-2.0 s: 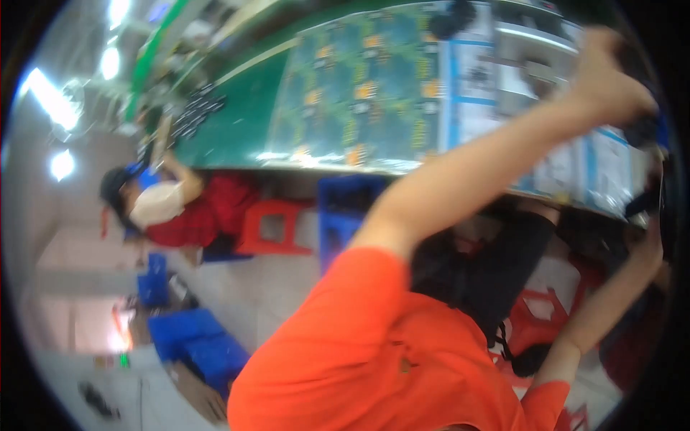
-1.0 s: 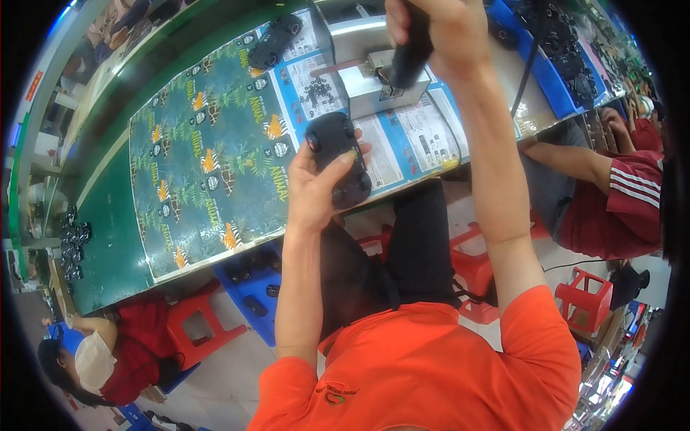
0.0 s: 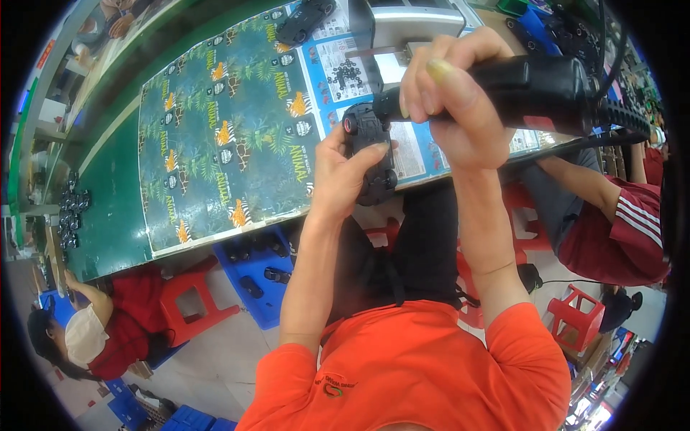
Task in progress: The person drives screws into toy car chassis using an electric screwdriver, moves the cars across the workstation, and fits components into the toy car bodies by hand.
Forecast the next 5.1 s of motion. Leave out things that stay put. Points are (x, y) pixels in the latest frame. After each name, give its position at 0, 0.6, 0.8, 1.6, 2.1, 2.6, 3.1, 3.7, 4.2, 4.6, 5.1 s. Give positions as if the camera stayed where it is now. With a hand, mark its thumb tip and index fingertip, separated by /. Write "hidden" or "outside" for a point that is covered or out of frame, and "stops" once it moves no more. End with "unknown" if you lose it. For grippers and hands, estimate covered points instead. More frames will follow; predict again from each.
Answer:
black electric screwdriver: (491, 93) (490, 101) (498, 108) (485, 37) (495, 142) (482, 139) (392, 137) (501, 77) (554, 120) (559, 134) (542, 155)
black toy car: (370, 153) (372, 157) (372, 157) (344, 146) (347, 143) (334, 137) (309, 155) (195, 169) hidden hidden hidden
black toy car: hidden hidden hidden hidden hidden hidden hidden hidden hidden (478, 12) (513, 31)
left hand: (385, 148)/(380, 125) (387, 153)/(384, 130) (387, 153)/(383, 130) (353, 147)/(345, 108) (360, 138)/(349, 109) (343, 144)/(343, 122) (290, 109)/(308, 100) (204, 191)/(192, 134) (493, 15)/outside (516, 41)/(477, 9) (511, 23)/(491, 3)
right hand: (446, 72)/(451, 81) (449, 96)/(466, 89) (461, 103)/(475, 96) outside (486, 126)/(466, 124) (400, 194)/(396, 152) (337, 178)/(357, 140) (470, 92)/(478, 73) (520, 115)/(528, 116) (555, 144)/(555, 136) (569, 131)/(559, 124)

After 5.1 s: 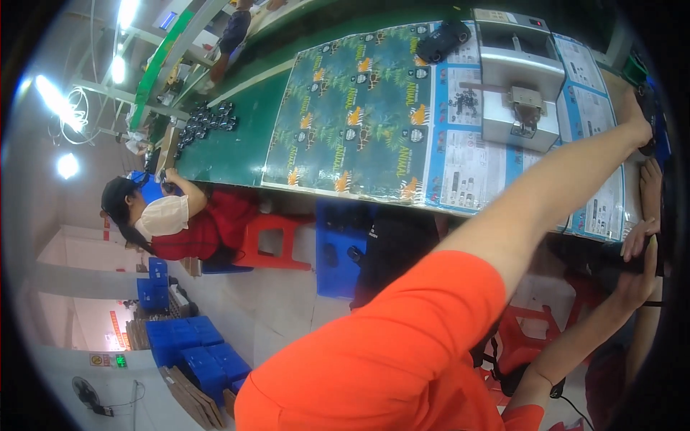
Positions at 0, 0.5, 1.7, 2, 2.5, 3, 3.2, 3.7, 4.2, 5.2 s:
black electric screwdriver: (620, 256) (641, 214) (572, 76) (553, 127) (506, 108) (505, 122) (528, 129) (594, 106) (575, 166) (495, 178)
black toy car: (645, 121) (441, 128) (445, 154) (447, 153) (443, 152) (442, 150) (446, 156) (449, 157) (443, 148) (403, 145)
left hand: (645, 110)/(631, 81) (454, 117)/(459, 95) (459, 155)/(459, 133) (465, 158)/(461, 127) (467, 160)/(463, 129) (469, 161)/(468, 134) (471, 164)/(467, 137) (464, 171)/(457, 131) (456, 141)/(456, 123) (466, 135)/(467, 125)

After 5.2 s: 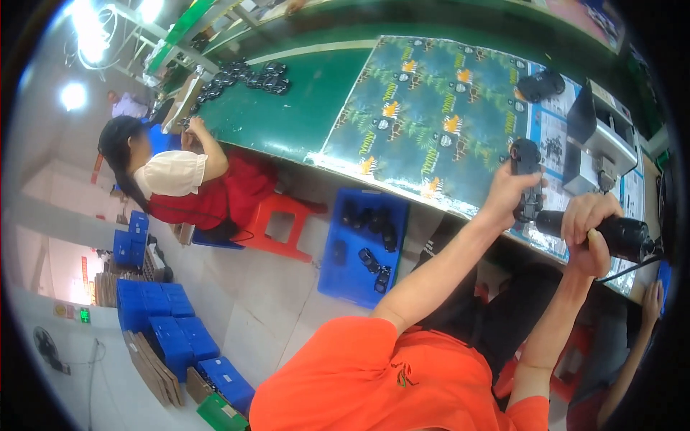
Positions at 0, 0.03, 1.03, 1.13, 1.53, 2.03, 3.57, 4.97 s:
black electric screwdriver: (593, 231) (594, 231) (607, 245) (607, 247) (609, 258) (628, 304) (661, 224) (620, 196)
black toy car: (526, 180) (526, 180) (287, 113) (270, 110) (219, 112) hidden hidden hidden
black toy car: hidden hidden hidden hidden hidden hidden (516, 186) (528, 197)
left hand: (539, 174)/(538, 164) (540, 174)/(538, 164) (320, 130)/(281, 114) (323, 126)/(285, 113) (320, 127)/(298, 122) (523, 168)/(536, 146) (530, 189)/(530, 168) (541, 204)/(541, 177)
right hand: (592, 237)/(591, 227) (592, 236)/(591, 227) (620, 244)/(613, 236) (621, 246)/(614, 239) (624, 261)/(618, 245) (633, 303)/(625, 305) unknown

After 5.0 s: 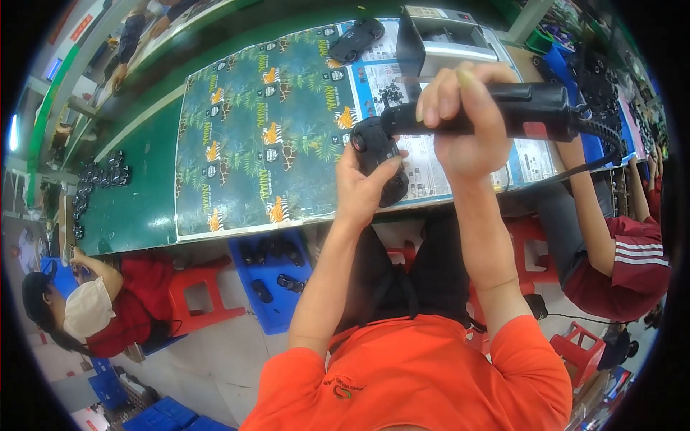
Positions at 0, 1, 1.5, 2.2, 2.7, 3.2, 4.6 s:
black electric screwdriver: (480, 112) (531, 87) (557, 80) (531, 124) (475, 155) (452, 166) (476, 153)
black toy car: (379, 161) (323, 169) (354, 157) (366, 152) (359, 157) (338, 160) (87, 225)
left hand: (398, 160)/(385, 132) (358, 146)/(352, 123) (360, 159)/(350, 124) (373, 152)/(362, 126) (371, 152)/(361, 128) (370, 149)/(366, 132) (163, 197)/(147, 204)
right hand: (466, 85)/(467, 82) (579, 83)/(567, 72) (548, 44)/(548, 47) (540, 96)/(525, 92) (433, 164)/(442, 158) (435, 180)/(439, 163) (476, 139)/(469, 137)

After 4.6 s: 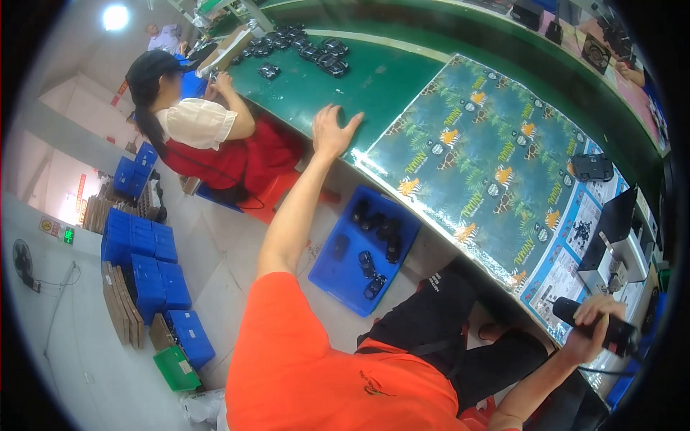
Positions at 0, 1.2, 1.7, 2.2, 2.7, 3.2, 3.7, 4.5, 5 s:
black electric screwdriver: (595, 324) (597, 303) (594, 307) (593, 307) (594, 307) (593, 306) (602, 315) (597, 406) (586, 413)
left hand: (360, 118)/(338, 108) (355, 117)/(332, 108) (352, 116)/(332, 109) (350, 116)/(332, 110) (352, 116)/(334, 110) (346, 117)/(327, 108) (497, 80)/(499, 62) (645, 308)/(649, 273) unknown
right hand: (603, 317)/(601, 311) (599, 284)/(602, 282) (596, 284)/(602, 282) (597, 286)/(603, 282) (598, 287)/(605, 282) (596, 286)/(601, 282) (587, 301)/(589, 306) (586, 404)/(595, 393) (589, 414)/(595, 401)

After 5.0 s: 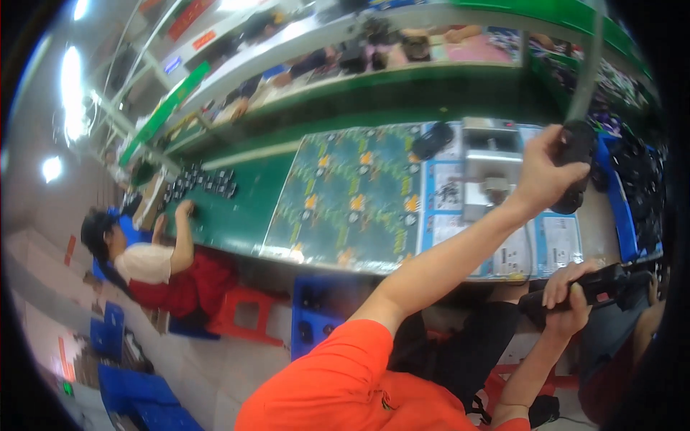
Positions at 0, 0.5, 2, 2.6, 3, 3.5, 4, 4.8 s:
black electric screwdriver: (571, 293) (540, 172) (469, 188) (468, 193) (468, 192) (485, 194) (531, 171) (480, 227)
black toy car: (571, 166) (411, 227) (422, 235) (424, 239) (425, 239) (422, 238) (410, 231) (411, 227)
left hand: (580, 171)/(574, 145) (417, 219)/(415, 202) (434, 236)/(433, 213) (435, 240)/(436, 218) (435, 240)/(438, 220) (426, 235)/(429, 214) (419, 234)/(418, 209) (424, 233)/(420, 208)
right hand: (573, 289)/(572, 277) (533, 145)/(535, 140) (445, 172)/(452, 170) (427, 192)/(441, 186) (429, 200)/(447, 197) (464, 190)/(475, 190) (507, 142)/(516, 150) (455, 219)/(461, 221)

